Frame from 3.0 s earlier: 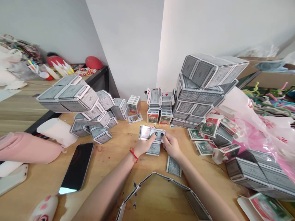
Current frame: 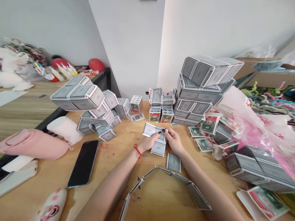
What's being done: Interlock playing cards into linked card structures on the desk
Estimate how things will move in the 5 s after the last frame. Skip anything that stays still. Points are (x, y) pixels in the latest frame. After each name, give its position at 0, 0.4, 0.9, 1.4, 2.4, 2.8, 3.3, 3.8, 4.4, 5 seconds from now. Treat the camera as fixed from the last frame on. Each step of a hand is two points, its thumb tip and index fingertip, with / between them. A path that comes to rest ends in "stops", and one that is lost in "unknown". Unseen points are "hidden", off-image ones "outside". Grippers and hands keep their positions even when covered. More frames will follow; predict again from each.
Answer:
L-shaped panel of interlocked cards: (156, 136) (160, 134) (160, 133) (163, 134) (161, 134) stops
left hand: (161, 133)/(165, 134) (156, 129)/(161, 130) (154, 128)/(152, 123) (158, 132)/(155, 126) (143, 127)/(146, 123) (143, 126)/(143, 122) (141, 124)/(137, 118) (136, 124)/(135, 117) (139, 124)/(136, 121) (140, 125)/(136, 122)
right hand: (164, 132)/(165, 136) (168, 129)/(167, 133) (167, 134)/(166, 129) (171, 128)/(170, 127) (167, 127)/(166, 126) stops

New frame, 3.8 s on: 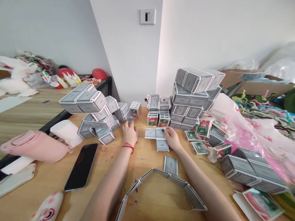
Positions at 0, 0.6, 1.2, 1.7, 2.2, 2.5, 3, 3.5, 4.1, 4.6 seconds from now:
L-shaped panel of interlocked cards: (158, 136) (158, 137) (158, 137) (158, 137) (160, 136) (162, 135) (166, 132) (162, 137) (152, 133) (149, 126)
king of spades card: (131, 120) (132, 121) (135, 123) (133, 121) (143, 127) (146, 132) (149, 129) (156, 131) (165, 133) (166, 135)
left hand: (135, 128)/(134, 122) (137, 128)/(134, 125) (139, 129)/(135, 126) (141, 130)/(143, 125) (145, 132)/(144, 126) (151, 139)/(148, 128) (147, 135)/(150, 132) (163, 150)/(166, 142) (147, 132)/(144, 126) (141, 131)/(140, 126)
right hand: (163, 131)/(163, 130) (164, 131)/(163, 129) (163, 130)/(163, 130) (163, 131)/(162, 130) (166, 130)/(165, 129) (168, 129)/(166, 129) (170, 130)/(168, 129) (166, 132)/(164, 135) (166, 133)/(165, 130) (168, 134)/(169, 132)

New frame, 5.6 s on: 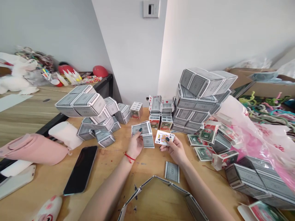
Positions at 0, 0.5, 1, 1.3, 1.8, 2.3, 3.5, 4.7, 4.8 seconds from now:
L-shaped panel of interlocked cards: (144, 132) (143, 132) (143, 131) (142, 131) (138, 128) (137, 130) (140, 129) (144, 131) (144, 131)
king of spades card: (165, 138) (166, 147) (156, 190) (158, 164) (163, 131) (161, 140) (161, 141) (164, 144) (164, 144)
long curved strip of linked cards: (155, 177) (155, 177) (155, 177) (157, 160) (158, 134) (178, 141) stops
left hand: (141, 131)/(141, 129) (141, 131)/(142, 129) (140, 130)/(140, 129) (138, 130)/(138, 127) (135, 129)/(136, 127) (140, 131)/(141, 129) (147, 130)/(147, 127) (154, 133)/(159, 133) (153, 133)/(158, 133)
right hand: (169, 140)/(167, 139) (168, 147)/(166, 147) (160, 183)/(158, 186) (164, 163)/(164, 167) (166, 130)/(166, 134) (163, 143)/(164, 141) (163, 143)/(163, 139) (167, 146)/(166, 146) (167, 146)/(167, 146)

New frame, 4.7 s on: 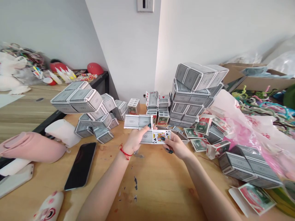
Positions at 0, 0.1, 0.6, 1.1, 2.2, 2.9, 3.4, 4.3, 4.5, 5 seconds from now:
L-shaped panel of interlocked cards: (141, 125) (141, 125) (141, 125) (141, 126) (143, 127) (144, 128) (145, 128) (158, 120) stops
king of spades card: (161, 137) (161, 137) (161, 136) (161, 137) (160, 138) (159, 138) (160, 138) (172, 130) stops
left hand: (151, 127)/(156, 126) (150, 127)/(156, 126) (151, 126)/(156, 124) (152, 127)/(157, 125) (152, 128)/(157, 129) (153, 129)/(157, 131) (155, 129)/(159, 131) (156, 132)/(159, 130) (154, 132)/(154, 128) (157, 134)/(155, 132)
right hand: (164, 138)/(163, 139) (163, 138)/(164, 138) (163, 135)/(164, 137) (164, 136)/(163, 137) (162, 137)/(161, 137) (161, 137)/(158, 135) (159, 138)/(157, 136) (172, 131)/(172, 133) (171, 130)/(171, 132) (169, 132)/(170, 134)

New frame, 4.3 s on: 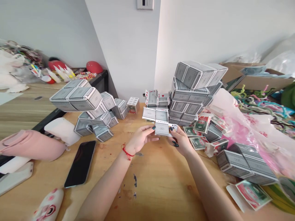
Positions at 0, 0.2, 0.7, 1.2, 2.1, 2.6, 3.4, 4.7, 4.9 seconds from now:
left hand: (155, 130)/(158, 128) (154, 130)/(153, 126) (156, 132)/(154, 130) (158, 131)/(154, 132) (157, 129)/(154, 132) (157, 130)/(155, 132) (158, 130)/(155, 130) (159, 131)/(154, 131) (161, 131)/(159, 127)
right hand: (171, 129)/(172, 131) (170, 129)/(170, 130) (168, 130)/(170, 132) (167, 131)/(169, 133) (168, 131)/(170, 133) (169, 130)/(171, 132) (176, 129)/(178, 131) (170, 129)/(172, 131) (170, 129)/(168, 130)

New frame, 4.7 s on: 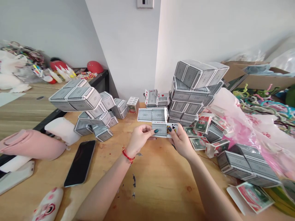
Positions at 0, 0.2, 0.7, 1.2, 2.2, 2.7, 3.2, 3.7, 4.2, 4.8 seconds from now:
L-shaped panel of interlocked cards: (155, 118) (153, 121) (149, 121) (148, 120) (152, 120) (146, 124) (145, 124) (158, 121) (159, 130) (160, 147)
king of spades card: (171, 129) (170, 130) (164, 131) (161, 131) hidden hidden hidden hidden hidden hidden
left hand: (158, 131)/(153, 131) (160, 131)/(158, 128) (158, 133)/(157, 126) (159, 135)/(159, 126) (164, 135)/(164, 129) (161, 135)/(157, 138) (160, 133)/(159, 133) (145, 123)/(140, 110) (148, 132)/(150, 123) (144, 128)/(147, 125)
right hand: (169, 129)/(171, 132) (169, 129)/(167, 130) (164, 137)/(162, 134) (160, 141)/(159, 127) (159, 136)/(156, 140) (156, 140)/(153, 147) (156, 139)/(156, 147) (169, 132)/(164, 130) (168, 137)/(165, 134) (170, 147)/(173, 155)

